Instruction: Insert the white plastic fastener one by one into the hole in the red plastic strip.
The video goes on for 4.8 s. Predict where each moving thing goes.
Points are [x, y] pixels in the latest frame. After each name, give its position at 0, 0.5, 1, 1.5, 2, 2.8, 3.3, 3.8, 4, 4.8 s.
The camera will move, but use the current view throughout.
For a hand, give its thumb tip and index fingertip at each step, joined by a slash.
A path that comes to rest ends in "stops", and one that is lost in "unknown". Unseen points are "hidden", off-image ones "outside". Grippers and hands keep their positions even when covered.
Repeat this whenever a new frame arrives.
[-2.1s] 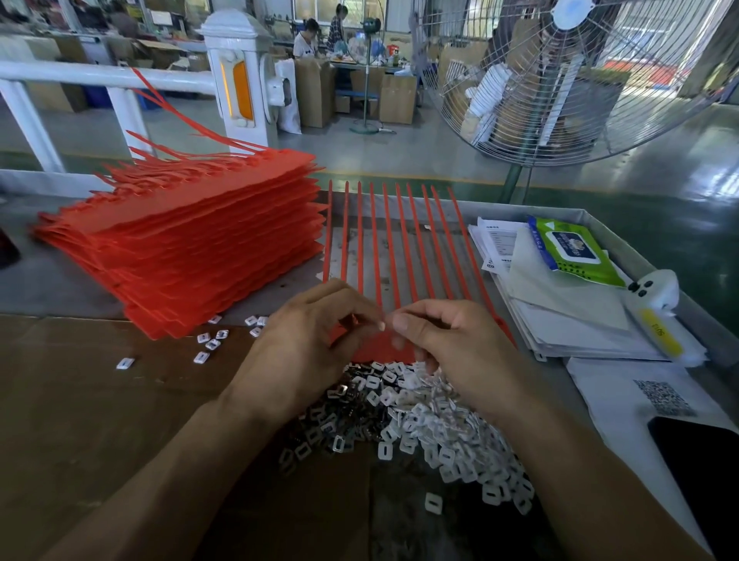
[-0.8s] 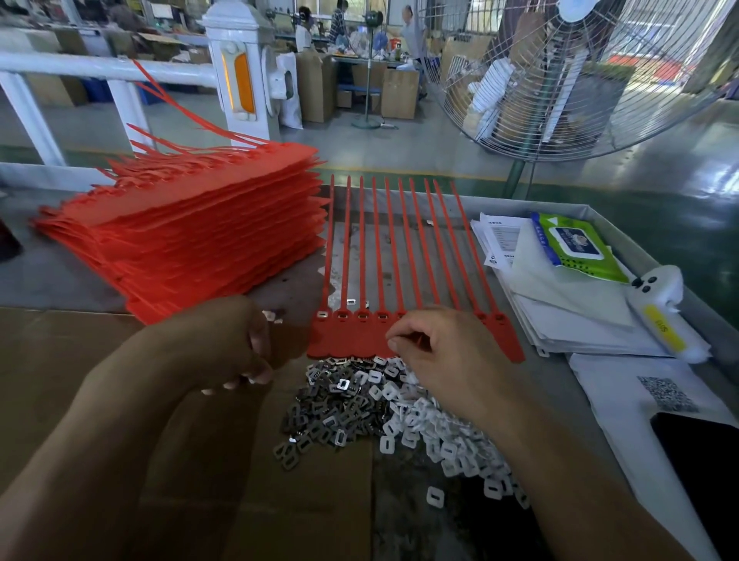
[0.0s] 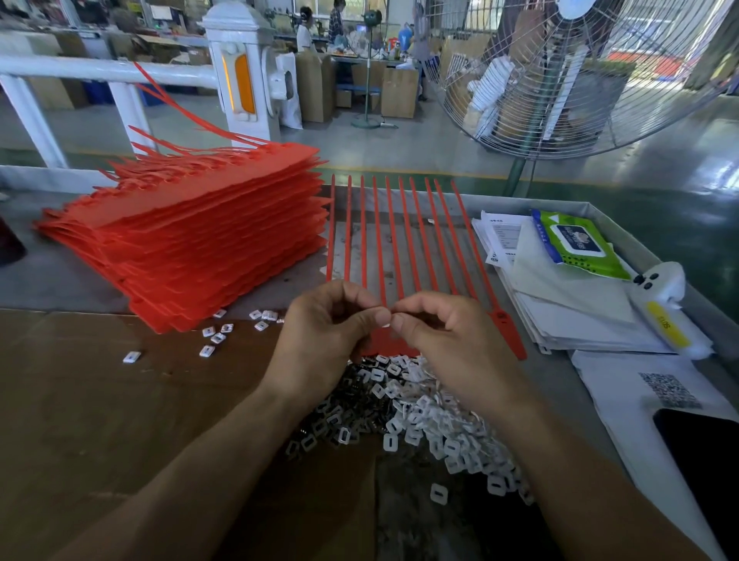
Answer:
white plastic fastener: [386, 323] [396, 306] [340, 308] [344, 311] hidden hidden hidden hidden hidden hidden
white plastic fastener: hidden hidden hidden hidden hidden hidden [393, 340] [398, 319] [398, 319] [367, 316]
left hand: [388, 313]/[378, 314] [397, 320]/[397, 303] [345, 303]/[344, 297] [343, 305]/[346, 293] [343, 309]/[354, 295] [338, 314]/[351, 303] [345, 316]/[354, 307] [396, 324]/[406, 307] [396, 328]/[402, 308] [370, 306]/[366, 300]
right hand: [390, 315]/[381, 317] [402, 301]/[392, 308] [407, 320]/[405, 319] [406, 323]/[405, 322] [402, 324]/[402, 325] [382, 370]/[383, 361] [394, 335]/[388, 339] [406, 309]/[395, 316] [408, 306]/[397, 319] [407, 318]/[406, 322]

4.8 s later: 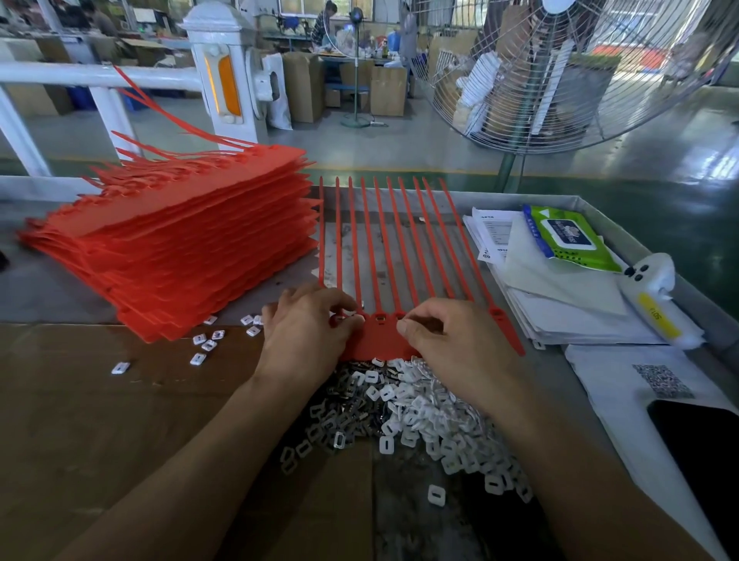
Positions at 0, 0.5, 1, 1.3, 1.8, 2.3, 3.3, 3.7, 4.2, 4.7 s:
white plastic fastener: hidden hidden hidden hidden [416, 361] [408, 330] [395, 312] [392, 314] [377, 316] [382, 320]
left hand: [362, 308]/[358, 302] [355, 316]/[365, 304] [341, 323]/[365, 310] [343, 322]/[363, 305] [340, 323]/[366, 310] [356, 324]/[369, 303] [397, 324]/[398, 306] [398, 326]/[395, 307] [375, 312]/[375, 308] [377, 313]/[382, 308]
right hand: [400, 319]/[398, 323] [399, 323]/[400, 322] [402, 319]/[404, 329] [416, 342]/[423, 350] [412, 365]/[420, 364] [407, 324]/[399, 322] [400, 301]/[392, 316] [398, 302]/[389, 319] [414, 309]/[412, 322] [414, 311]/[411, 322]

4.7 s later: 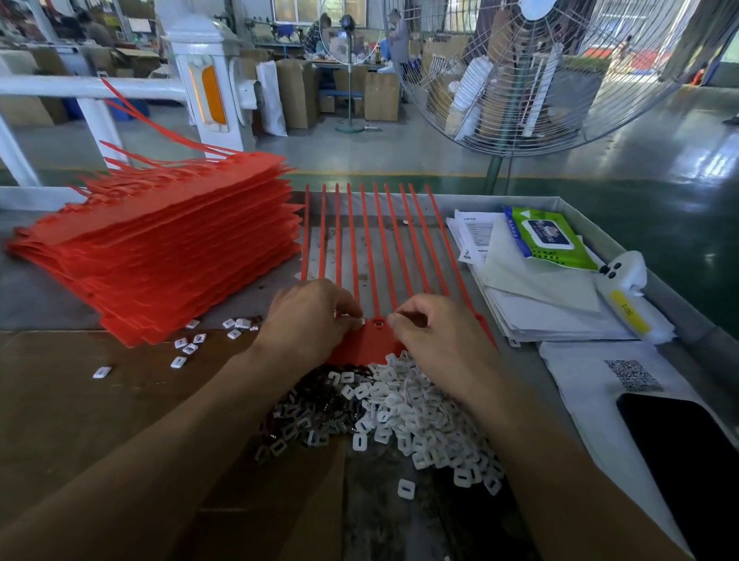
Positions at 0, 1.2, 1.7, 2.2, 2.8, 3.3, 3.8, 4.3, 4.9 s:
white plastic fastener: hidden [380, 372] [394, 341] [390, 314] [377, 318] stops
left hand: [357, 314]/[361, 309] [315, 333]/[360, 299] [329, 322]/[357, 309] [331, 326]/[357, 311] [335, 328]/[357, 314] stops
right hand: [390, 311]/[388, 321] [379, 374]/[376, 369] [390, 327]/[389, 334] [390, 311]/[375, 309] [377, 317]/[370, 309] [389, 313]/[376, 308] [388, 317]/[377, 315] [383, 315]/[375, 308] [386, 315]/[368, 310]

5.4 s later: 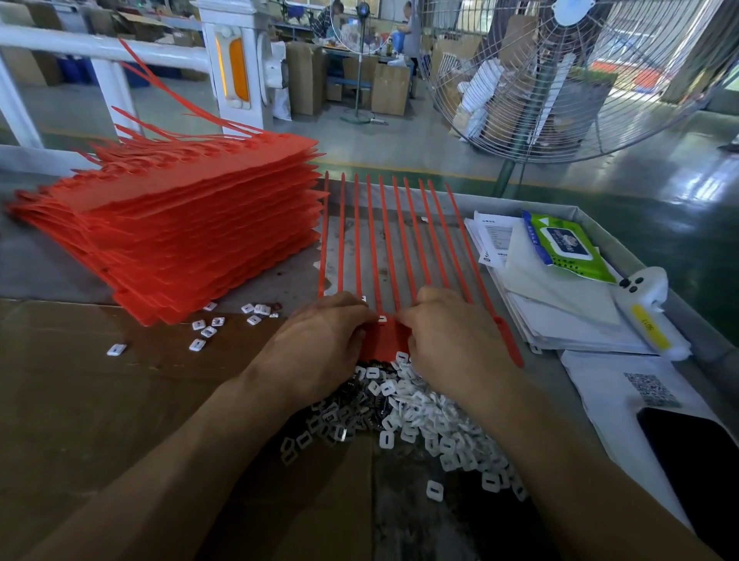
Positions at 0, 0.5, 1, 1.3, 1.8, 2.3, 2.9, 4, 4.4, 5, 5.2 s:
right hand: [411, 325]/[392, 319] [424, 326]/[406, 318] [389, 355]/[399, 352] [414, 318]/[415, 316] [425, 307]/[417, 302] [426, 310]/[416, 297] [421, 314]/[413, 302] [434, 321]/[409, 315] [457, 313]/[441, 307] [441, 339]/[442, 341] [444, 336]/[441, 346]

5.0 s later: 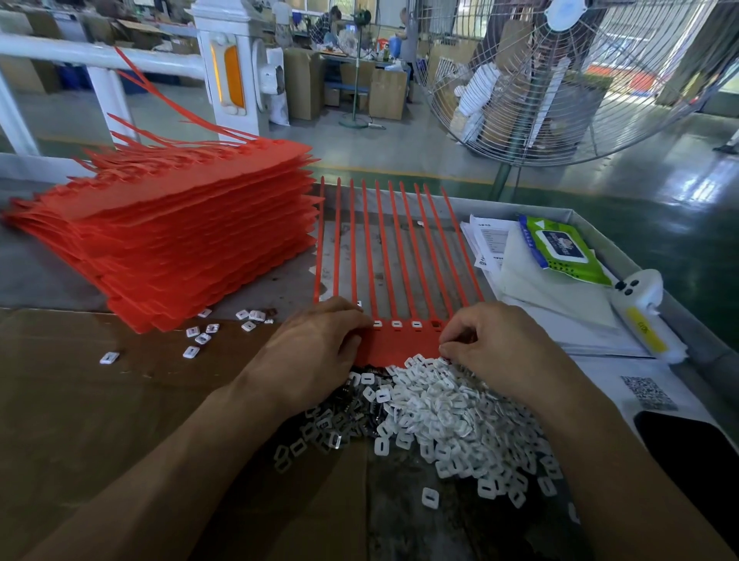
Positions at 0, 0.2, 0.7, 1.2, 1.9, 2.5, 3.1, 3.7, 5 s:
white plastic fastener: hidden hidden hidden hidden hidden hidden hidden [431, 363] [455, 323]
right hand: [438, 344]/[439, 347] [441, 342]/[438, 351] [446, 311]/[435, 300] [439, 317]/[430, 307] [443, 318]/[438, 312] [451, 320]/[429, 316] [462, 329]/[446, 317] [425, 360]/[433, 364] [464, 318]/[449, 310]

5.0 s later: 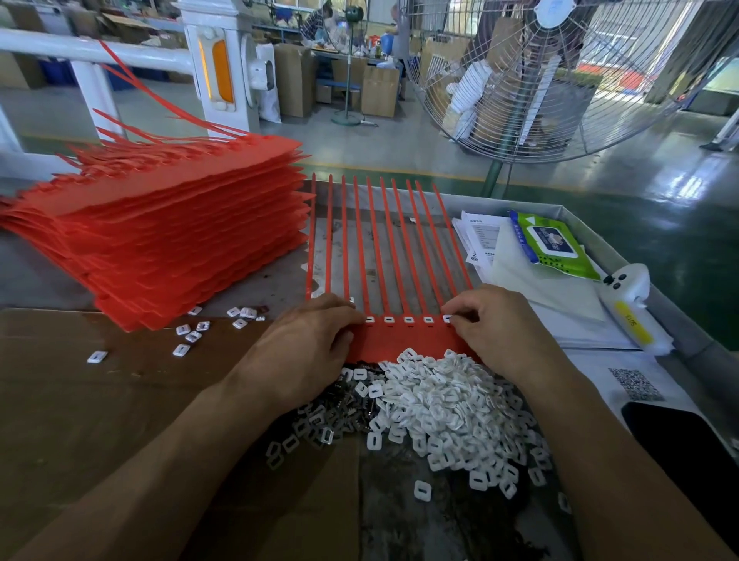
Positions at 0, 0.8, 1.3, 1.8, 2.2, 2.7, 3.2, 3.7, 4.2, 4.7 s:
white plastic fastener: hidden hidden hidden hidden hidden [429, 360] [451, 336] [470, 316] stops
right hand: [455, 313]/[441, 306] [463, 317]/[439, 316] [451, 324]/[448, 337] [466, 319]/[445, 304] [461, 325]/[442, 324] [428, 365]/[418, 353] [441, 331]/[435, 334] [476, 303]/[469, 310] [472, 303]/[466, 311] [482, 308]/[464, 309]

